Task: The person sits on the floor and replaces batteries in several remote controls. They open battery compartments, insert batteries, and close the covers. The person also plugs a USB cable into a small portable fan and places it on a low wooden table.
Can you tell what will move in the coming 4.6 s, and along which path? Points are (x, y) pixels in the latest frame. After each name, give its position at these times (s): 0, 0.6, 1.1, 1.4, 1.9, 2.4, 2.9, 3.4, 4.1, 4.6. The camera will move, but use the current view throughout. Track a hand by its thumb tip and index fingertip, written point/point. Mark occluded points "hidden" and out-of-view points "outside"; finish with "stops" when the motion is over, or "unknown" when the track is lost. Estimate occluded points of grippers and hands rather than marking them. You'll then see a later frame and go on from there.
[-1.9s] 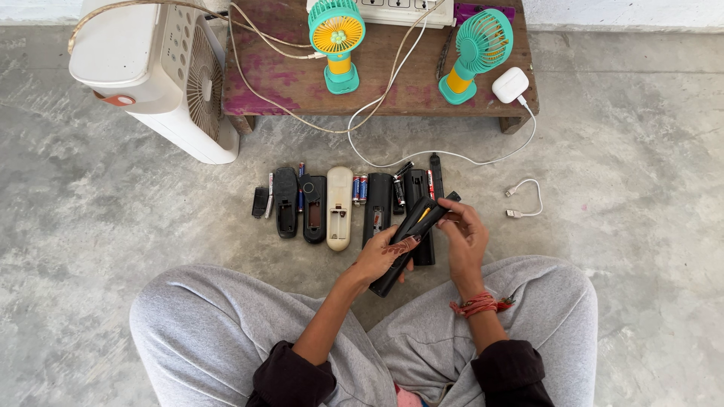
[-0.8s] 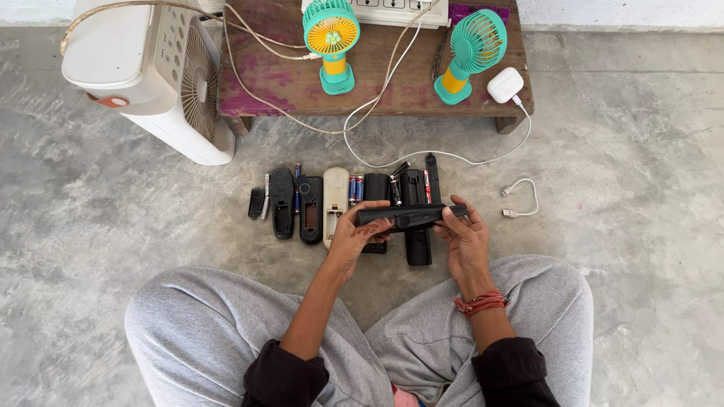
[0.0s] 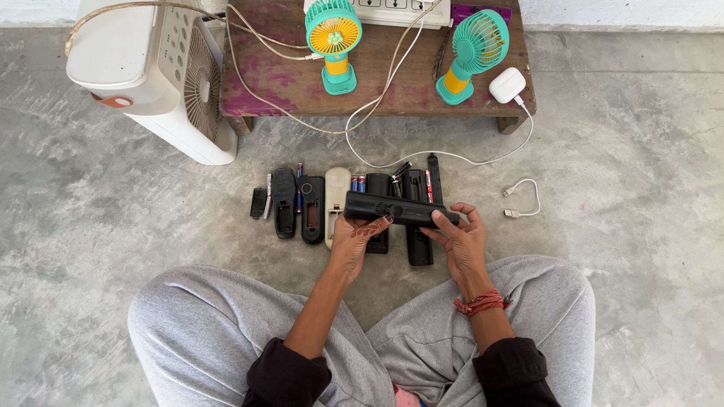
black Samsung remote: (394, 210) (380, 209) (374, 206) (368, 203) (372, 205) (371, 205) (365, 201) (358, 197) (344, 192) (347, 193)
black Samsung remote battery cover: (424, 215) (407, 216) (398, 212) (398, 212) (394, 216) (402, 222) (396, 222) (391, 218) stops
left hand: (389, 218)/(378, 206) (382, 210)/(367, 202) (374, 202)/(364, 200) (365, 198)/(358, 196) (376, 204)/(358, 195) (387, 212)/(370, 194) (383, 208)/(368, 197) (373, 203)/(366, 191) (368, 202)/(352, 185) (367, 197)/(357, 188)
right hand: (438, 213)/(449, 205) (424, 220)/(420, 205) (426, 218)/(429, 213) (437, 216)/(422, 198) (419, 225)/(415, 206) (416, 226)/(410, 209) (413, 230)/(405, 215) (414, 227)/(416, 228) stops

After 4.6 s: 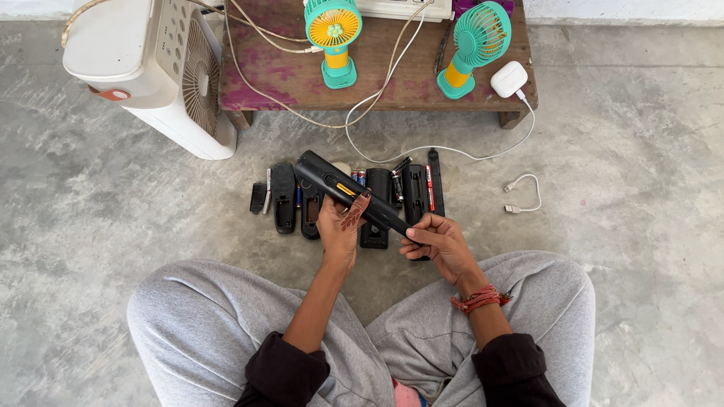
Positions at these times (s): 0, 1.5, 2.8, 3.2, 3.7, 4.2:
black Samsung remote: (346, 190) (364, 193) (363, 194) (368, 198) (373, 197) (404, 191)
left hand: (366, 194)/(357, 185) (370, 198)/(365, 183) (376, 195)/(373, 195) (375, 199)/(376, 197) (383, 204)/(381, 197) (394, 213)/(393, 184)
right hand: (412, 229)/(416, 231) (410, 226)/(413, 228) (402, 237)/(403, 234) (390, 250)/(408, 202) (383, 255)/(399, 209) (391, 244)/(409, 206)

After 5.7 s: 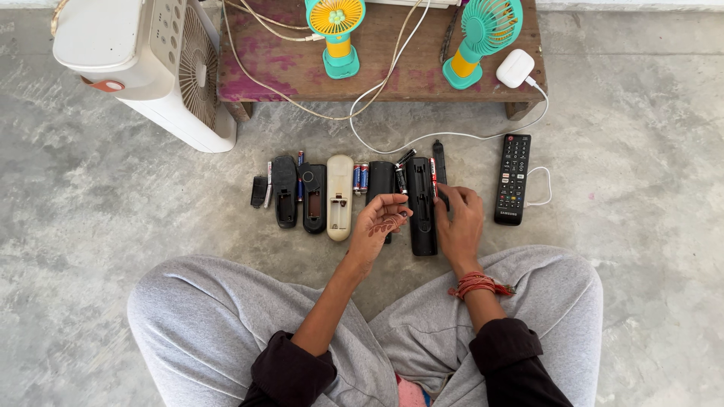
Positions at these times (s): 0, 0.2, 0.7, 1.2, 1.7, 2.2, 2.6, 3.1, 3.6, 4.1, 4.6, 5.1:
long black remote: (422, 206) (422, 206) (422, 206) (422, 206) (422, 206) (414, 207) (425, 202) (392, 214) (393, 214) (397, 216) (400, 218) (399, 224)
red AAA battery: (436, 191) (437, 189) (437, 191) (435, 200) (437, 201) (436, 211) (436, 219) (433, 203) (420, 208) (413, 220) (406, 224) (401, 226)
left hand: (404, 215)/(407, 200) (403, 215)/(407, 199) (405, 215)/(407, 200) (403, 215)/(405, 199) (403, 216)/(406, 199) (403, 217)/(406, 200) (404, 215)/(406, 199) (374, 193)/(390, 189) (380, 196)/(393, 192) (386, 197)/(395, 196) (389, 198)/(398, 198) (389, 200)/(381, 195)
right hand: (438, 199)/(441, 185) (444, 201)/(440, 193) (439, 201)/(449, 201) (439, 207)/(445, 207) (437, 208)/(445, 210) (407, 223)/(437, 215) (413, 216)/(440, 213) (435, 208)/(425, 197) (418, 217)/(418, 198) (410, 226)/(410, 211) (410, 227)/(410, 213) (403, 245)/(415, 189)

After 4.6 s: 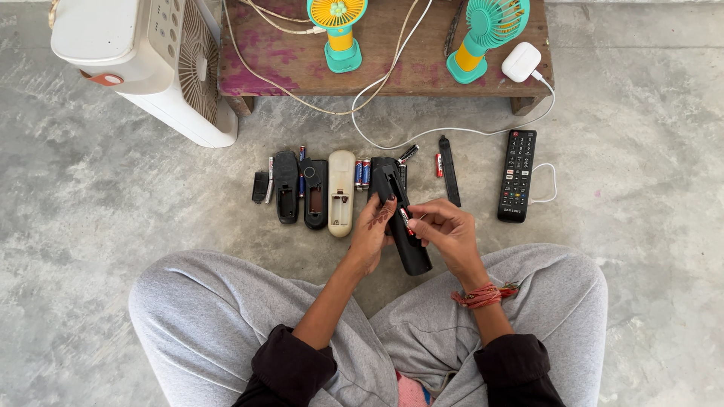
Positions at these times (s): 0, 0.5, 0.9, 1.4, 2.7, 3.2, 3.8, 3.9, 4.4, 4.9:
long black remote: (400, 216) (400, 222) (400, 224) (397, 223) (403, 223) (403, 225) (375, 209) (376, 211) (404, 231) (407, 235)
red AAA battery: (407, 222) (402, 224) (402, 228) (401, 226) (406, 224) (405, 228) (376, 213) (378, 216) (406, 237) (410, 241)
red AAA battery: (439, 165) (439, 165) (439, 165) (439, 165) (431, 185) hidden hidden hidden (427, 208) (416, 213)
left hand: (391, 196)/(400, 195) (391, 198)/(383, 193) (395, 202)/(404, 194) (395, 201)/(392, 194) (406, 220)/(403, 194) (408, 229)/(409, 196) (383, 204)/(379, 184) (384, 207)/(381, 184) (411, 221)/(412, 210) (419, 224)/(414, 214)
right hand: (412, 225)/(411, 210) (404, 243)/(417, 186) (403, 246)/(411, 192) (408, 235)/(415, 190) (431, 205)/(428, 188) (442, 210)/(432, 191) (404, 246)/(405, 240) (413, 226)/(411, 222) (440, 200)/(436, 193) (426, 206)/(422, 200)

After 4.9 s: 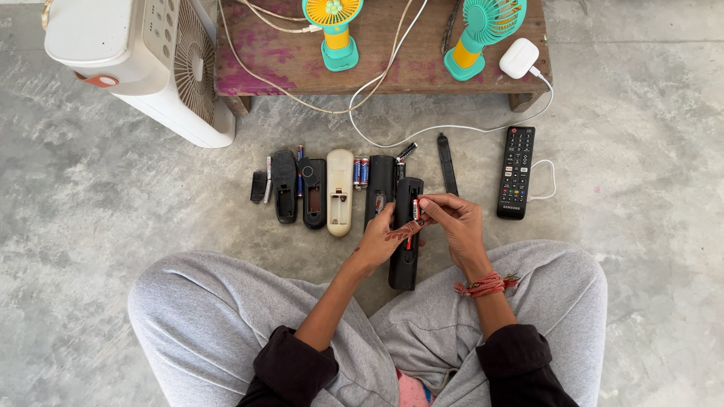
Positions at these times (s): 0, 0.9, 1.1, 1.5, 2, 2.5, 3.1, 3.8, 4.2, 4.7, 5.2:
long black remote: (406, 233) (402, 233) (402, 234) (397, 234) (398, 234) (389, 222) (397, 233) (404, 242) stops
narrow black battery cover: (448, 167) (448, 167) (448, 167) (448, 167) (446, 168) (447, 176) (414, 190) (426, 213) (429, 215) (425, 216) (420, 218)
red AAA battery: (409, 239) (405, 237) (405, 238) (398, 236) (399, 236) (390, 223) (399, 233) (403, 250) (404, 253) (405, 251) hidden
red AAA battery: (415, 210) (409, 206) (411, 203) (408, 200) (408, 202) (391, 190) (407, 206) hidden hidden hidden hidden
left hand: (419, 222)/(414, 211) (413, 212)/(409, 215) (413, 211)/(411, 213) (408, 206)/(407, 217) (403, 207)/(409, 211) (381, 190)/(396, 201) (389, 199)/(411, 215) (421, 223)/(424, 226) (426, 235)/(423, 229) (425, 234)/(423, 226) (423, 232)/(424, 223)
right hand: (425, 203)/(421, 197) (418, 211)/(413, 197) (423, 207)/(425, 180) (426, 204)/(424, 178) (448, 197)/(462, 195) (456, 196)/(467, 195) (447, 202)/(442, 197) (443, 194)/(449, 178) (448, 191)/(452, 183) (448, 191)/(450, 185) (441, 193)/(442, 189)

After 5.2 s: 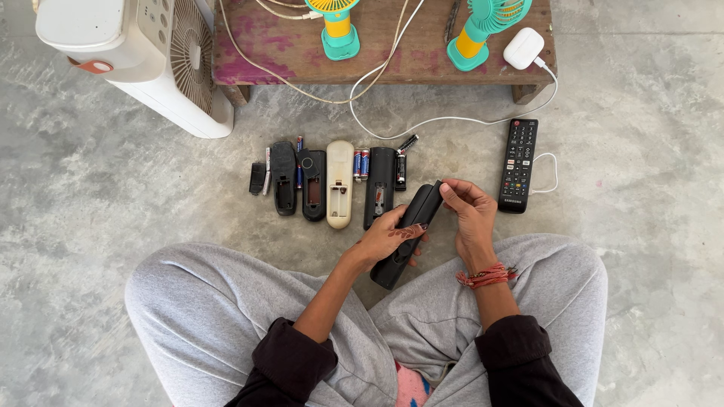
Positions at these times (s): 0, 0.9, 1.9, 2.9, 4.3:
long black remote: (405, 236) (407, 235) (406, 240) (429, 213) (487, 168)
narrow black battery cover: (421, 213) (419, 214) (419, 216) (442, 201) hidden
left hand: (424, 226)/(424, 217) (422, 220)/(427, 212) (426, 236)/(426, 208) (423, 230)/(423, 205) (377, 191)/(379, 181)
right hand: (443, 187)/(444, 183) (444, 183)/(441, 188) (441, 187)/(430, 186) (466, 178)/(462, 171) (465, 193)/(474, 170)

